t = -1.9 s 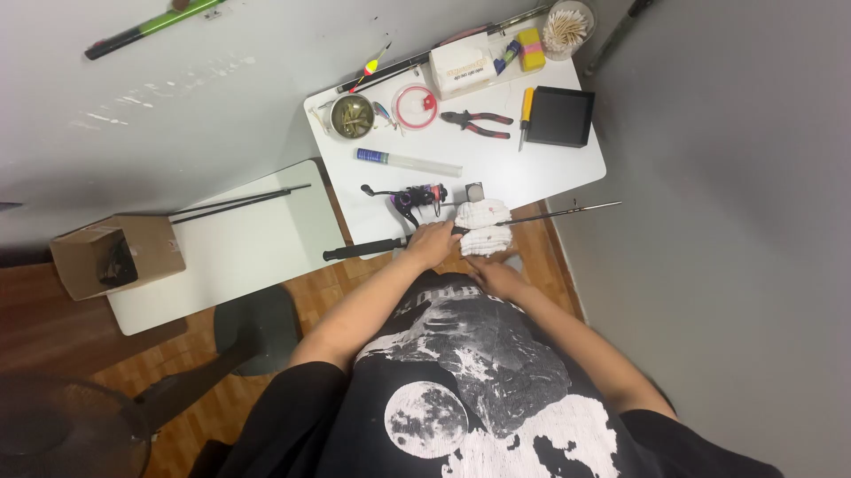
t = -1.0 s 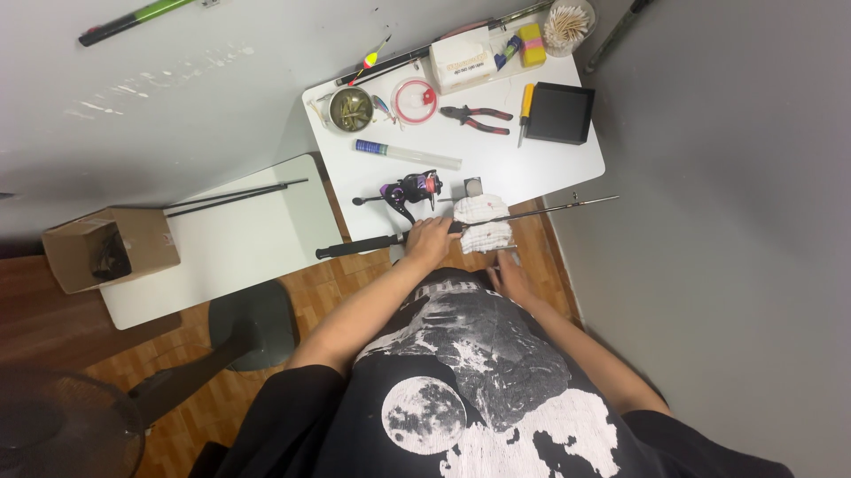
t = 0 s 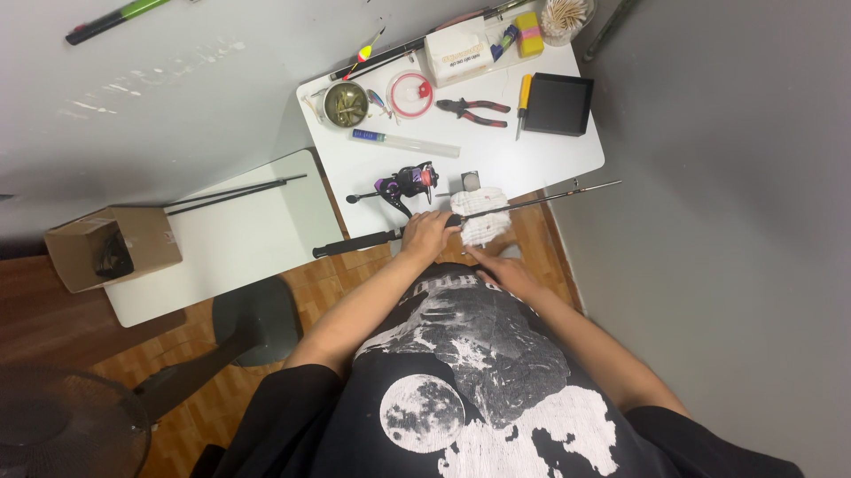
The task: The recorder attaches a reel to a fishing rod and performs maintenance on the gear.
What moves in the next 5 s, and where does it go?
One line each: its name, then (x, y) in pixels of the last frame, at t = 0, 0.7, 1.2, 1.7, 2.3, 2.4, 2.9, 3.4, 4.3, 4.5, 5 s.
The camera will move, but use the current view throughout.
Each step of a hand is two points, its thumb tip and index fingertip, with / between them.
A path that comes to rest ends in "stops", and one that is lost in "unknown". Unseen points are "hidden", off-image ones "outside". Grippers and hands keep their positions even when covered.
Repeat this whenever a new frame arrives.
metal vise handle: (473, 248) (499, 247) (484, 246) (484, 248) (500, 244) (504, 243) (498, 245) (473, 247) (499, 245) (491, 245) (476, 245)
right hand: (477, 274)/(468, 246) (492, 271)/(497, 241) (486, 274)/(485, 239) (471, 263)/(473, 243) (485, 266)/(495, 242) (488, 266)/(497, 244) (494, 269)/(498, 251) (470, 274)/(461, 244) (493, 273)/(507, 235) (486, 275)/(493, 238) (469, 269)/(465, 240)

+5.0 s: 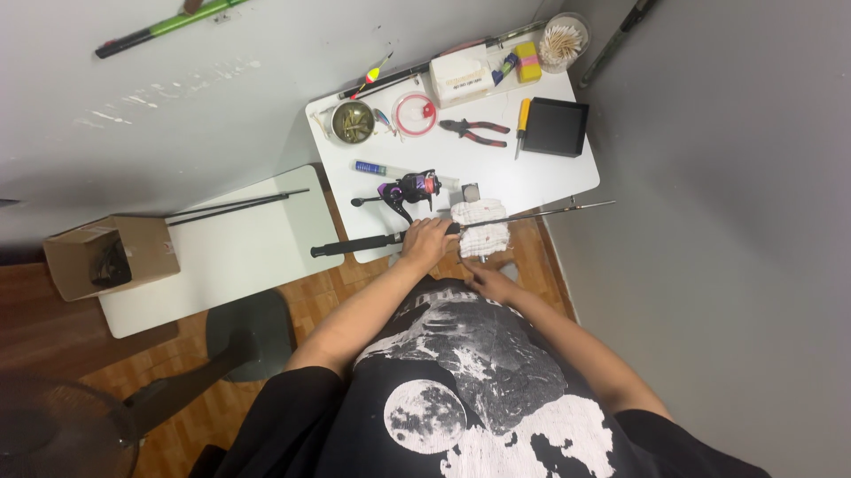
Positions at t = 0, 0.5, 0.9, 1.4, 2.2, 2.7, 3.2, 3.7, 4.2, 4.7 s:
metal vise handle: (472, 260) (494, 259) (497, 254) (478, 257) (493, 252) (476, 255) (491, 253) (474, 255) (493, 253) (478, 254)
right hand: (465, 284)/(462, 256) (480, 279)/(492, 256) (497, 271)/(501, 250) (469, 288)/(465, 254) (485, 275)/(505, 246) (476, 284)/(465, 250) (487, 276)/(498, 246) (472, 287)/(464, 256) (489, 275)/(492, 255) (486, 282)/(473, 249)

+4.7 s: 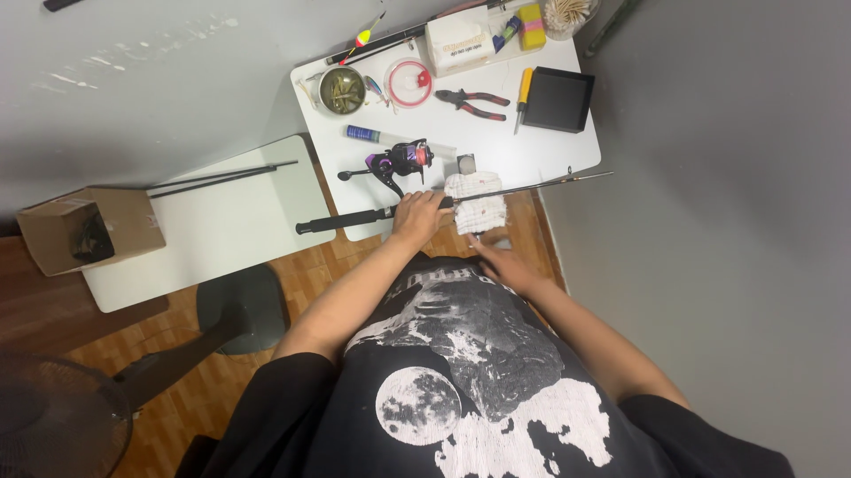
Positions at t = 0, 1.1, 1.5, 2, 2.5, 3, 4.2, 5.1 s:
black fishing rod with purple reel: (412, 203) (410, 198) (411, 199) (412, 197) (416, 198) (415, 196) (416, 195) (445, 200)
left hand: (448, 210)/(442, 197) (447, 203)/(440, 189) (448, 206)/(442, 191) (447, 203)/(443, 186) (452, 206)/(446, 196) (451, 204)/(444, 190) (453, 202)/(446, 187) (462, 210)/(484, 188)
right hand: (483, 267)/(470, 233) (472, 238)/(471, 210) (472, 226)/(480, 190) (477, 230)/(474, 206) (489, 233)/(487, 228) (494, 226)/(487, 204) (469, 222)/(470, 199) (580, 175)/(556, 201)

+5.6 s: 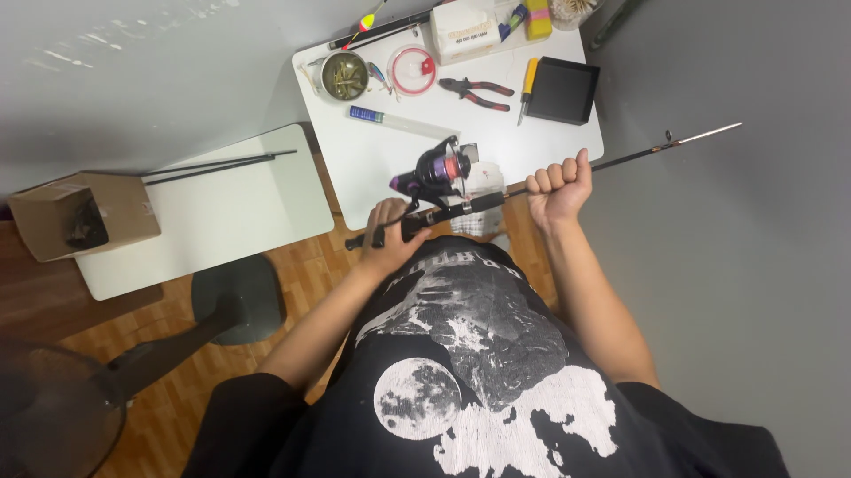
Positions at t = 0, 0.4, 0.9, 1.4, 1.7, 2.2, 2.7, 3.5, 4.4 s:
left hand: (430, 230)/(411, 209) (422, 209)/(426, 217) (417, 212)/(419, 204) (420, 210)/(416, 200) (424, 211)/(419, 205) (447, 208)/(438, 209) (441, 211)/(448, 198) (440, 221)/(454, 195) (446, 209)/(437, 205)
right hand: (587, 150)/(571, 185) (572, 160)/(564, 189) (556, 173)/(550, 196) (552, 173)/(546, 194) (552, 174)/(547, 194) (552, 172)/(546, 192) (552, 174)/(551, 194) (544, 175)/(534, 184) (490, 235)/(484, 234)

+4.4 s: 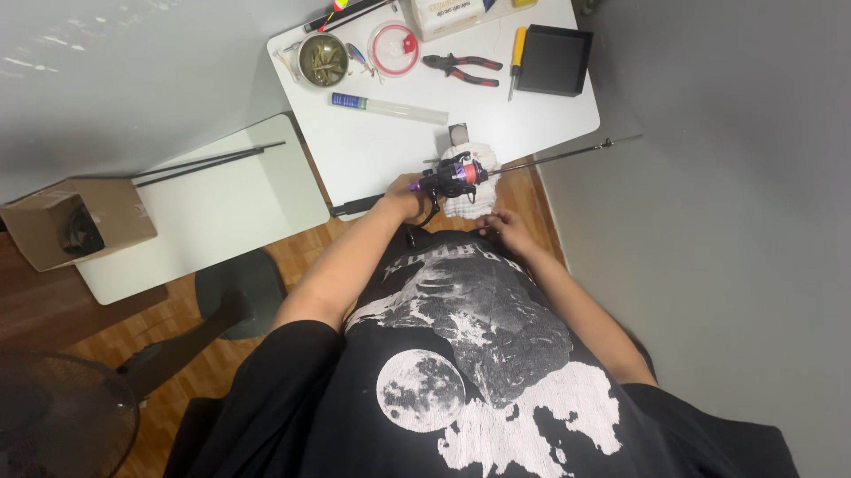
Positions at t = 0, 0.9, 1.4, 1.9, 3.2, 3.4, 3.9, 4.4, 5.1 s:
right hand: (488, 217)/(483, 216) (480, 211)/(481, 202) (496, 204)/(500, 187) (486, 226)/(482, 215) (479, 223)/(474, 214) (462, 221)/(462, 209) (465, 216)/(462, 212) (467, 214)/(470, 218) (496, 210)/(498, 211)

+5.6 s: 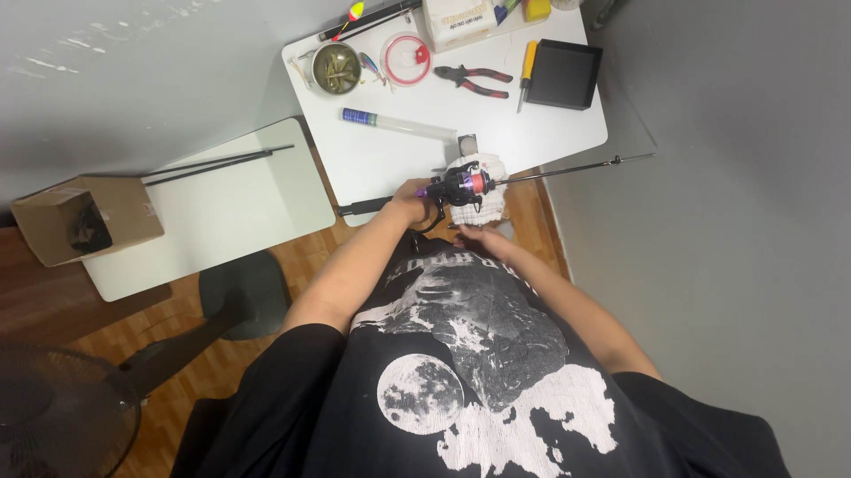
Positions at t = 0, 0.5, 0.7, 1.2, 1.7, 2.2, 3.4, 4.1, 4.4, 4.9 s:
metal vise handle: (465, 227) (487, 223) (495, 222) (474, 225) (478, 220) (494, 220) (478, 220) (502, 219) (487, 224) (484, 222)
right hand: (460, 225)/(454, 236) (501, 215)/(502, 232) (502, 213)/(506, 222) (459, 243)/(461, 222) (477, 213)/(480, 230) (500, 214)/(504, 217) (476, 216)/(471, 223) (504, 214)/(513, 219) (475, 232)/(476, 224) (486, 217)/(484, 227)

